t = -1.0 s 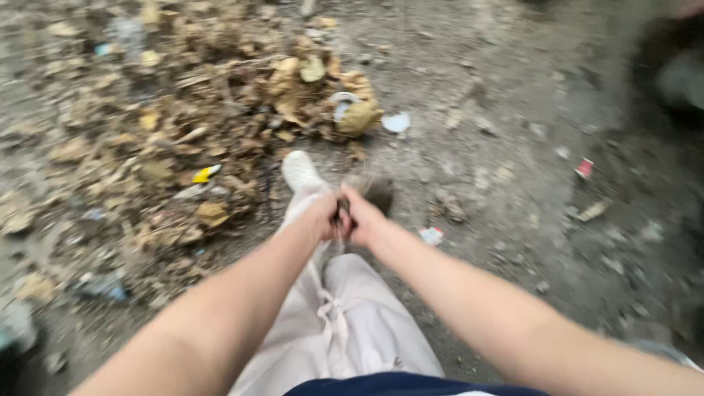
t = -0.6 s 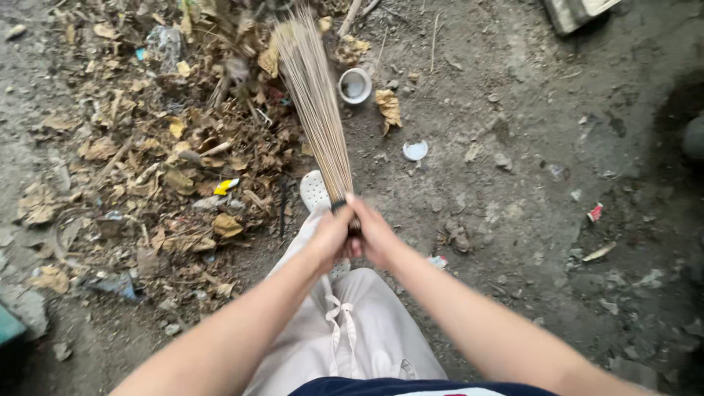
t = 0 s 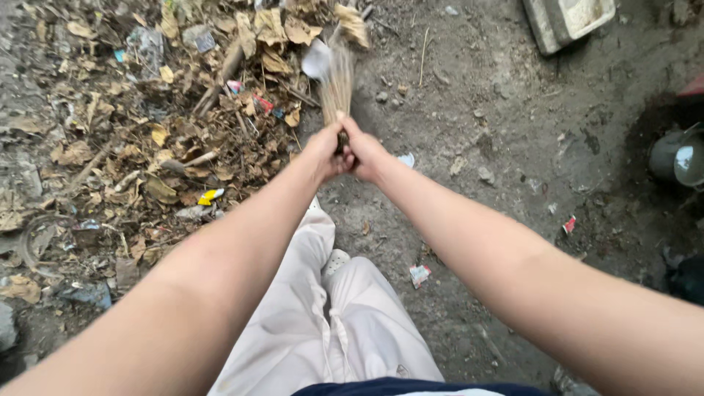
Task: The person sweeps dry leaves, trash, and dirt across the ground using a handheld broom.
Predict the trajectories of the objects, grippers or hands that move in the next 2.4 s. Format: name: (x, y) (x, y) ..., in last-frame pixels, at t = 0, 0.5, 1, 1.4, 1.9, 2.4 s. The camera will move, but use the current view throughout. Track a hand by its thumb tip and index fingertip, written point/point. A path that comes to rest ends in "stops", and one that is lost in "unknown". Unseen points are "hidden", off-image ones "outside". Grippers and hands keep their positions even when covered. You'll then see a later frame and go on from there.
stick broom: (338, 97) (345, 161) (445, 156) (477, 199) (446, 171) (355, 222)
white plastic cup: (317, 61) outside outside outside stops
curled tan dry leaf: (352, 24) outside outside outside hidden hidden
left hand: (339, 120)/(345, 136) (354, 216)/(361, 234) (405, 317)/(385, 283) (444, 291)/(406, 269) (399, 169)/(370, 179) (253, 212)/(245, 214)
right hand: (343, 116)/(345, 141) (350, 205)/(344, 224) (436, 149)/(422, 158) (470, 240)/(452, 235) (456, 236)/(437, 231) (446, 236)/(432, 237)

